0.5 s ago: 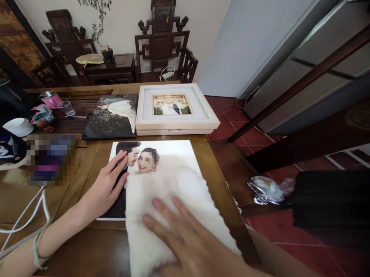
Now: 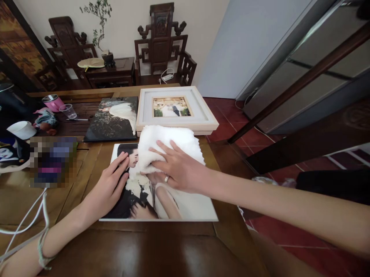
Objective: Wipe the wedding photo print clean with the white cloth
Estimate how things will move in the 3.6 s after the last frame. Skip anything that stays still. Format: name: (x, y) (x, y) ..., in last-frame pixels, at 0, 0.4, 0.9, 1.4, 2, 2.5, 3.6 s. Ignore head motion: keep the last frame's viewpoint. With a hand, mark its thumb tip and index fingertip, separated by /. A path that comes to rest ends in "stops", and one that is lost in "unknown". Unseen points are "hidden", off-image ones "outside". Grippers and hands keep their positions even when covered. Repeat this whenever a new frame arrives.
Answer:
white cloth: (169, 150) (171, 215) (161, 160) (175, 174) (157, 216) (140, 153) (194, 155)
left hand: (128, 174)/(132, 157) (127, 173)/(132, 157) (126, 173)/(134, 158) (126, 174)/(131, 158) (123, 166)/(129, 153) (125, 173)/(135, 164) (130, 174)/(134, 158)
right hand: (161, 177)/(153, 170) (158, 271)/(153, 246) (152, 189)/(145, 183) (172, 209)/(160, 206) (151, 267)/(148, 261) (126, 150)/(127, 165) (189, 172)/(183, 173)

